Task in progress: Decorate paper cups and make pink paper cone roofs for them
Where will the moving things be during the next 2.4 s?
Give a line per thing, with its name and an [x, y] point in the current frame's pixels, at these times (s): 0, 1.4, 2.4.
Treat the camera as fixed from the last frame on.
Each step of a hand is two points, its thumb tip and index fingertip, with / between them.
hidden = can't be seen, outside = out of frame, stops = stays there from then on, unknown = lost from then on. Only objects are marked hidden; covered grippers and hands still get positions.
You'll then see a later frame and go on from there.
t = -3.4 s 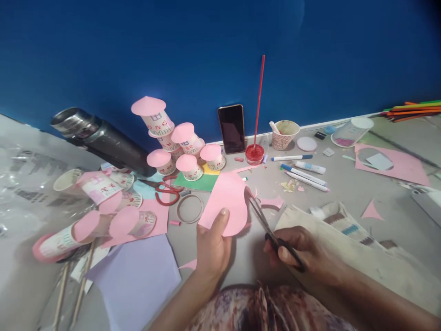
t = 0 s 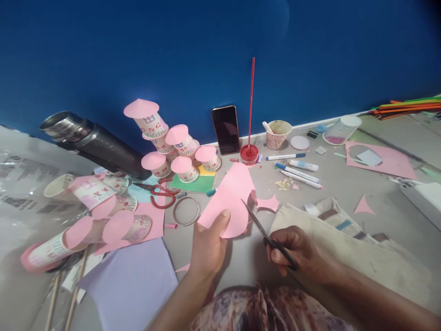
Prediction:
left hand: [231, 208]/[227, 197] [231, 215]/[233, 206] [227, 218]/[232, 217]

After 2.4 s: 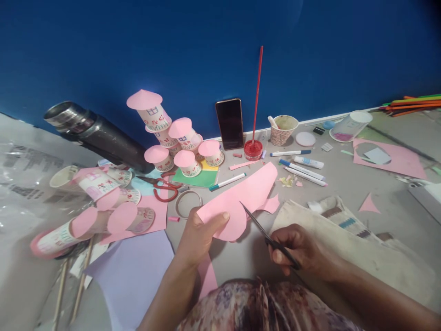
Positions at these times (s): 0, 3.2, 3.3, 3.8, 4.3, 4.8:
black-handled scissors: [269, 238] [271, 254] [271, 254] [274, 258] [272, 251] [270, 245]
rounded pink paper piece: [233, 206] hidden [220, 245] [221, 249] [222, 242] [223, 238]
right hand: [268, 254]/[281, 266] [268, 274]/[284, 278] [269, 274]/[283, 279] [270, 281]/[287, 283] [270, 272]/[283, 275] [272, 266]/[282, 270]

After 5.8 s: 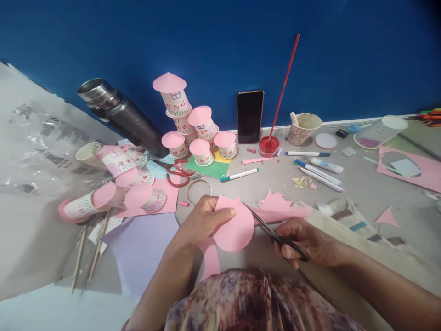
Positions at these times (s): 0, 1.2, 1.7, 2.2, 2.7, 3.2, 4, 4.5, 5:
black-handled scissors: [276, 235] [275, 239] [274, 234] [313, 190] [293, 214] [298, 202] [282, 227] stops
rounded pink paper piece: [234, 224] [231, 231] [231, 232] [245, 222] [269, 244] [259, 203] [241, 202] stops
pink paper sheet with curved cutouts: hidden hidden [280, 216] [292, 184] [301, 182] stops
left hand: [237, 212]/[231, 224] [235, 218]/[224, 229] [236, 220]/[223, 232] [252, 215]/[246, 219] [279, 240]/[261, 240] [261, 208]/[258, 200] [245, 205]/[240, 184] stops
right hand: [279, 254]/[282, 261] [277, 261]/[282, 265] [277, 250]/[286, 260] [307, 202]/[292, 205] [278, 236]/[281, 222] [291, 213]/[283, 214] [289, 246]/[281, 252] [287, 246]/[282, 253] [287, 245]/[284, 254]

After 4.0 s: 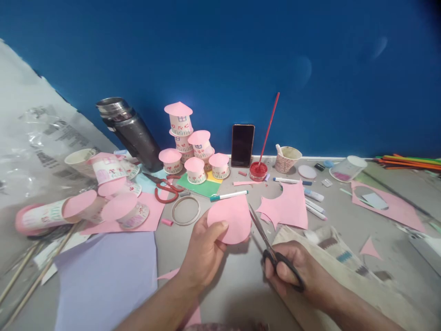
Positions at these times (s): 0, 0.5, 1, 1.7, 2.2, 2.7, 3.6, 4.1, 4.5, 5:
left hand: [233, 221]/[230, 201] [231, 221]/[230, 202] [233, 222]/[230, 200] [234, 221]/[231, 201] [238, 219]/[235, 205] [238, 217]/[237, 206] [236, 219]/[237, 211] [231, 220]/[232, 213] [234, 223]/[236, 217] [234, 224]/[236, 219]
right hand: [276, 269]/[269, 283] [274, 269]/[270, 286] [274, 268]/[273, 286] [270, 265]/[274, 284] [272, 266]/[275, 286] [270, 267]/[272, 284] [270, 270]/[276, 287] [271, 272]/[277, 287] [271, 273]/[274, 288] [271, 273]/[279, 289]

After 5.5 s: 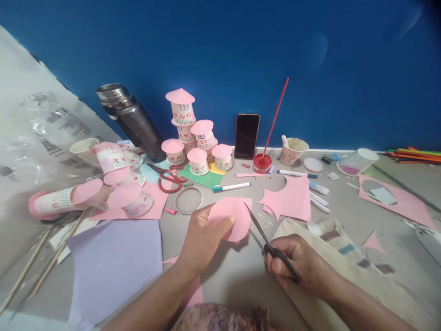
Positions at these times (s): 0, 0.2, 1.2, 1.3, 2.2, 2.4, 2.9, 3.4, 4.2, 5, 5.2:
black-handled scissors: [269, 246] [269, 246] [269, 248] [269, 248] [268, 248] [268, 249] [268, 249] [271, 240] [283, 230] [275, 246] [274, 247]
rounded pink paper piece: [229, 219] [229, 219] [229, 221] [229, 222] [226, 225] [227, 227] [227, 228] [230, 233] [258, 254] [233, 235] [231, 232]
left hand: [235, 219]/[237, 220] [234, 218]/[237, 220] [234, 221]/[235, 219] [234, 221]/[236, 220] [231, 216]/[232, 217] [232, 218]/[232, 221] [234, 222]/[232, 225] [240, 228]/[239, 225] [270, 246]/[267, 241] [239, 215]/[238, 205] [237, 213]/[236, 204]
right hand: [272, 264]/[274, 277] [272, 262]/[276, 277] [272, 265]/[278, 277] [272, 266]/[278, 277] [272, 268]/[277, 278] [271, 268]/[275, 278] [270, 269]/[278, 279] [271, 253]/[279, 272] [271, 253]/[279, 254] [277, 266]/[277, 271] [278, 271]/[278, 275]

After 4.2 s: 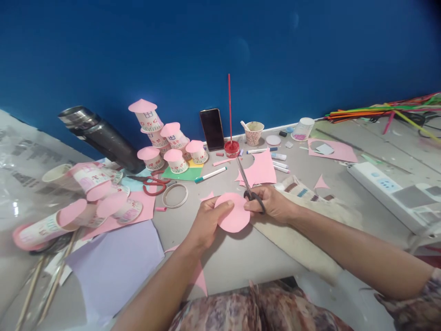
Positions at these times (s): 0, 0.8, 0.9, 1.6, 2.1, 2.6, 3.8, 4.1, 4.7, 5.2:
black-handled scissors: [249, 190] [245, 203] [245, 204] [243, 207] [244, 208] [243, 209] [245, 200] [246, 191] [254, 179] [246, 201]
rounded pink paper piece: [233, 212] [212, 206] [210, 204] [210, 204] [210, 205] [210, 205] [210, 205] [223, 208] [234, 204] [232, 215]
left hand: [238, 201]/[239, 202] [212, 187]/[214, 184] [210, 187]/[212, 184] [210, 189]/[211, 185] [209, 189]/[210, 185] [209, 190]/[211, 186] [210, 188]/[211, 186] [224, 191]/[222, 195] [233, 198]/[225, 198] [236, 201]/[230, 206]
right hand: [241, 207]/[251, 209] [243, 211]/[252, 221] [245, 215]/[253, 224] [240, 218]/[254, 226] [240, 220]/[255, 226] [241, 224]/[253, 227] [240, 214]/[252, 221] [240, 213]/[242, 207] [243, 190]/[249, 196] [239, 218]/[252, 216]

